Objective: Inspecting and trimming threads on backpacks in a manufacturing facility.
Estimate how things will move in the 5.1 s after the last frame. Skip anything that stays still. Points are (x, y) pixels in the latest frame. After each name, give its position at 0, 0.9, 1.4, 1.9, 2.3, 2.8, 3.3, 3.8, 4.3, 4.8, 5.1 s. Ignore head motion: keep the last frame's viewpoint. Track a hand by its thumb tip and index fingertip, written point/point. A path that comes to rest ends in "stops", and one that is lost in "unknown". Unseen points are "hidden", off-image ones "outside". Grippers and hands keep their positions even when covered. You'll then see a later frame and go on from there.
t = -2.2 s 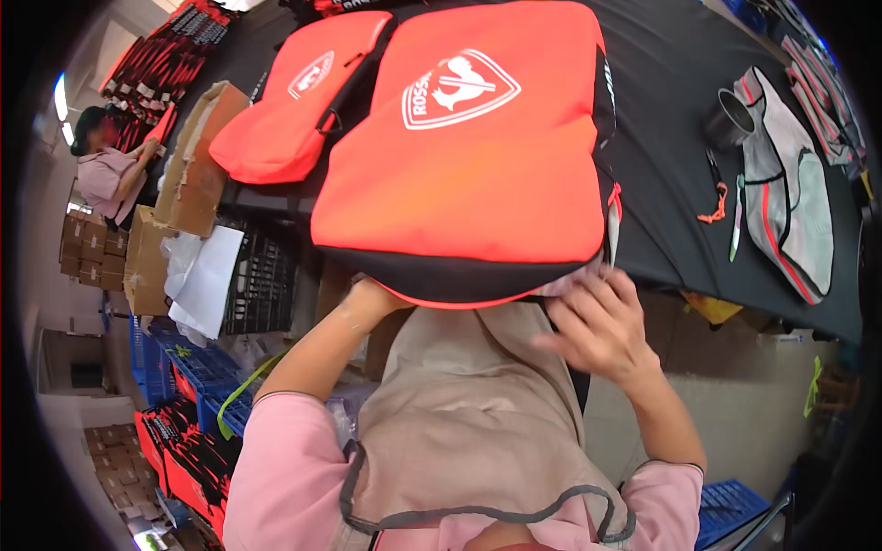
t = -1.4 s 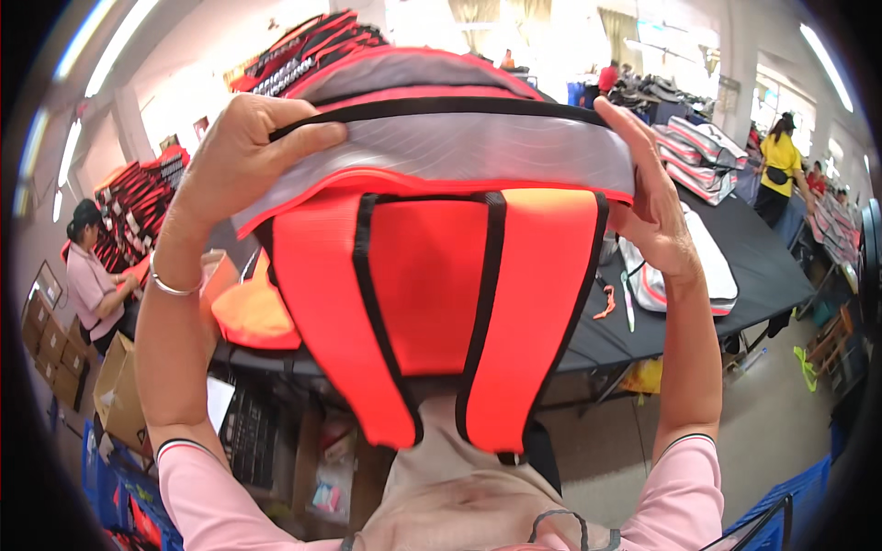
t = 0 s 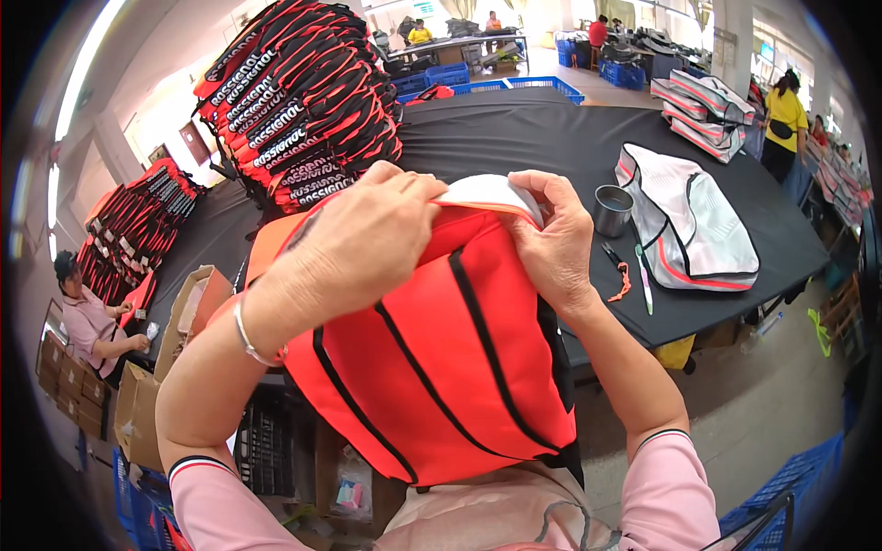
neon orange HERO backpack with black straps: (434, 337) (453, 381) (461, 381) (464, 385) (428, 368) (434, 366) (416, 353) (427, 362) (411, 368) (404, 366) (409, 372)
left hand: (434, 213)/(437, 189) (476, 327)/(442, 352) (498, 361)/(513, 380) (499, 420)/(513, 374) (537, 418)/(514, 386) (503, 278)/(458, 272) (367, 289)/(372, 273) (410, 254)/(410, 253) (314, 221)/(362, 284) (327, 283)/(368, 259) (332, 296)/(379, 288)
right hand: (507, 211)/(515, 178) (554, 272)/(511, 318) (505, 283)/(520, 281) (462, 291)/(473, 297) (479, 277)/(484, 285) (561, 194)/(559, 213) (494, 245)/(514, 247) (411, 258)/(454, 249) (441, 214)/(478, 221) (367, 219)/(408, 240) (355, 232)/(407, 256)

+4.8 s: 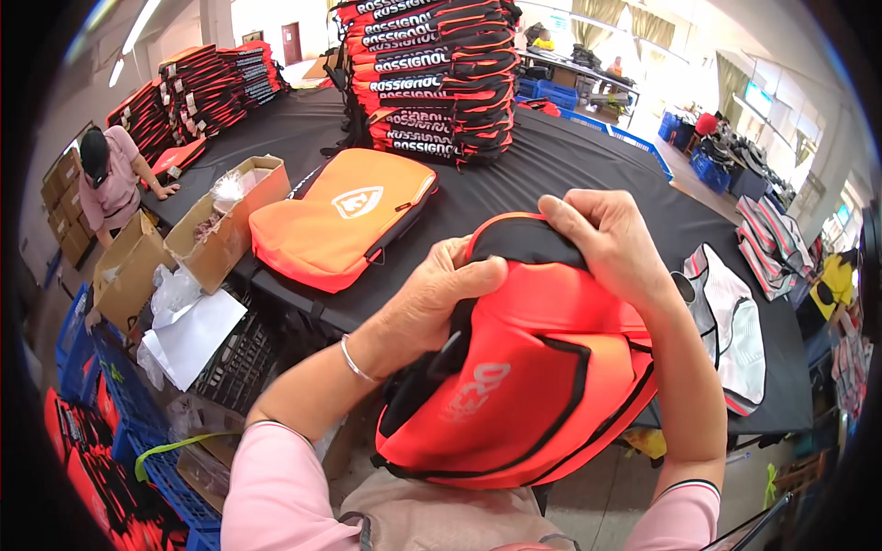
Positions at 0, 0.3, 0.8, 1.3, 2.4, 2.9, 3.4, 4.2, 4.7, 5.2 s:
neon orange HERO backpack with black straps: (517, 358) (517, 366) (522, 382) (521, 378) (545, 331) (514, 329) (514, 358) (519, 327) (507, 380) (517, 368)
left hand: (503, 248)/(533, 244) (494, 263)/(519, 274) (533, 349)/(541, 319) (493, 270)/(516, 277) (354, 212)/(375, 213) (447, 265)/(439, 248) (448, 287)/(442, 261) (438, 312)/(430, 267) (409, 384)/(402, 336) (513, 247)/(524, 219)
right hand: (542, 205)/(558, 243) (525, 211)/(553, 256) (480, 221)/(496, 215) (489, 219)/(499, 221) (676, 277)/(679, 313) (614, 305)/(611, 297) (611, 312)/(622, 286) (490, 415)/(496, 383) (573, 412)/(573, 405) (583, 223)/(588, 196)

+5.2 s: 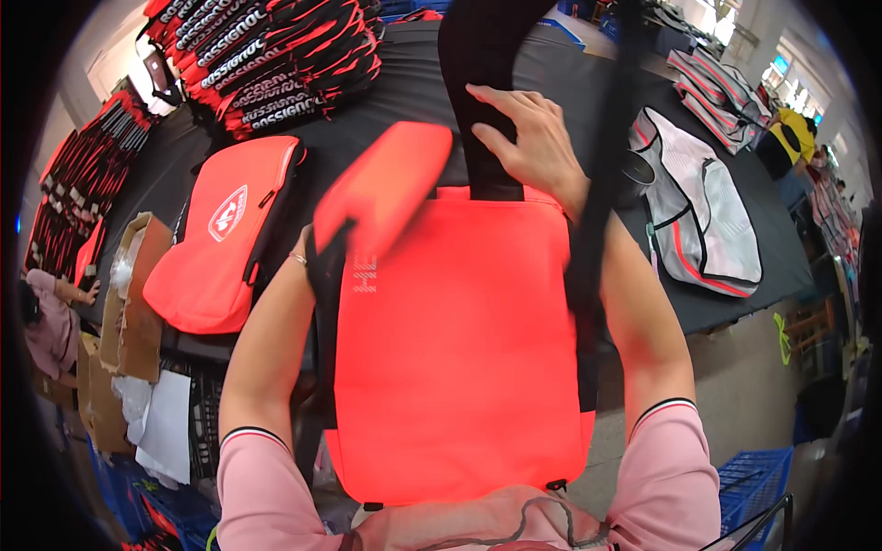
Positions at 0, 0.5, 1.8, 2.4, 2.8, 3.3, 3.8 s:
black thread snips with orange cord: (627, 230) (627, 230) (573, 201) (560, 222) (543, 217) hidden hidden
left hand: (406, 189)/(408, 149) (430, 227)/(415, 190) (520, 241)/(511, 226) (502, 242)/(493, 244) stops
right hand: (480, 130)/(477, 93) (477, 182)/(476, 175) (575, 212)/(575, 202) (550, 228)/(556, 218) (543, 229)/(547, 206) (521, 241)/(525, 231) (522, 241)/(526, 231)

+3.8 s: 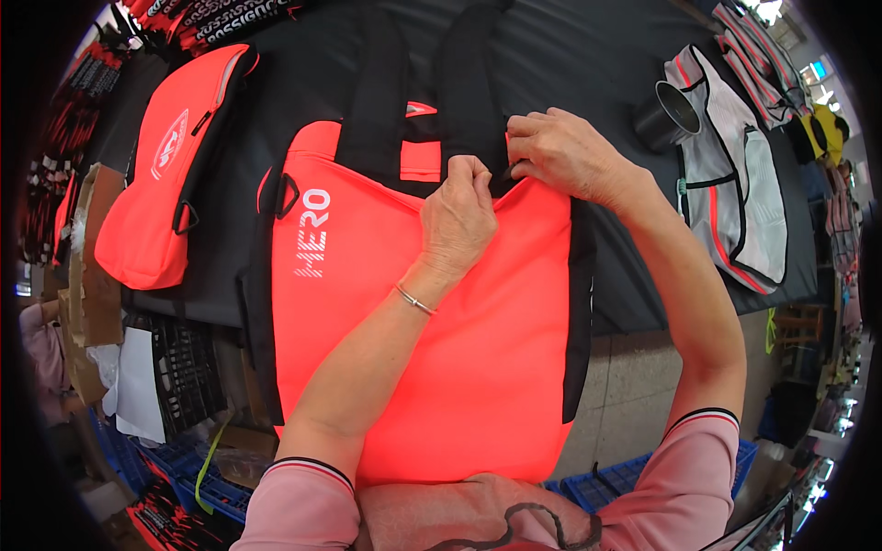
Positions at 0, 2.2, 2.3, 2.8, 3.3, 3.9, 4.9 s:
black thread snips with orange cord: hidden (492, 262) (492, 263) (497, 131) (497, 186) (500, 187) (498, 194)
left hand: (484, 173)/(475, 174) (441, 188)/(438, 181) (435, 194)/(431, 183) (452, 194)/(448, 188) (449, 190)/(448, 183) (460, 191)/(451, 189) (454, 194)/(445, 188)
right hand: (517, 174)/(524, 161) (489, 246)/(480, 233) (488, 246)/(481, 231) (503, 146)/(506, 123) (497, 192)/(514, 184) (499, 189)/(521, 186) (499, 190)/(517, 191)

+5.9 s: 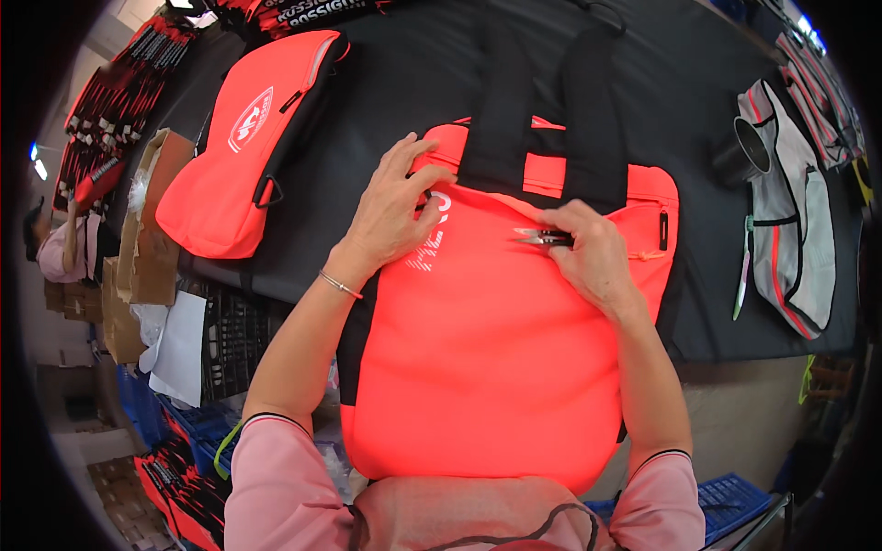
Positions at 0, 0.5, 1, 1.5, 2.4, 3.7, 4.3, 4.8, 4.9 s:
black thread snips with orange cord: (546, 238) (522, 263) (520, 265) (521, 266) (517, 264) (484, 166) (498, 161) (529, 181) (531, 182)
left hand: (433, 195)/(446, 173) (465, 169)/(450, 154) (468, 158)/(471, 151) (453, 155)/(452, 147) (457, 159)/(463, 153) (453, 162)/(453, 155) (456, 171)/(456, 166) (489, 227)/(474, 227) (487, 211)/(481, 199)
right hand: (555, 241)/(545, 211) (535, 260)/(530, 238) (534, 258)/(532, 238) (543, 258)/(529, 237) (535, 256)/(529, 236) (483, 172)/(500, 163) (501, 159)/(518, 156) (526, 181)/(542, 177) (529, 180)/(544, 178)

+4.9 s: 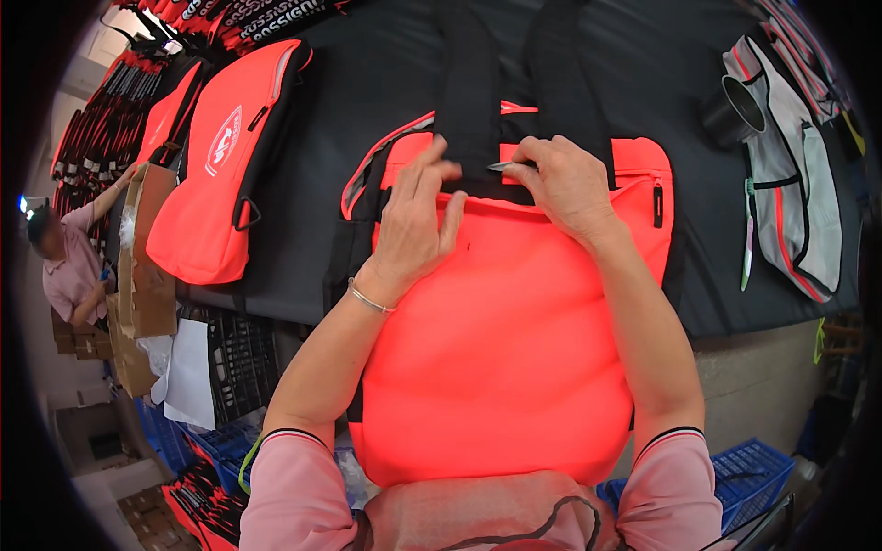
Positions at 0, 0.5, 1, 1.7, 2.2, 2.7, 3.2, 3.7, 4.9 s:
black thread snips with orange cord: (511, 167) (504, 161) (507, 157) (519, 142) (502, 159) (502, 162) (515, 129) (453, 160) (492, 133)
left hand: (467, 204)/(459, 192) (456, 182)/(457, 167) (445, 180)/(452, 168) (476, 155)/(475, 149) (469, 159)/(468, 152) (467, 206)/(467, 201) (475, 216)/(462, 168) (481, 234)/(472, 187) (447, 159)/(442, 154)
right hand: (509, 165)/(525, 161) (504, 163)/(520, 156) (502, 160)/(520, 156) (511, 147)/(529, 145) (499, 162)/(519, 159) (498, 164)/(518, 161) (514, 133)/(525, 135) (465, 161)/(461, 146) (492, 141)/(507, 137)

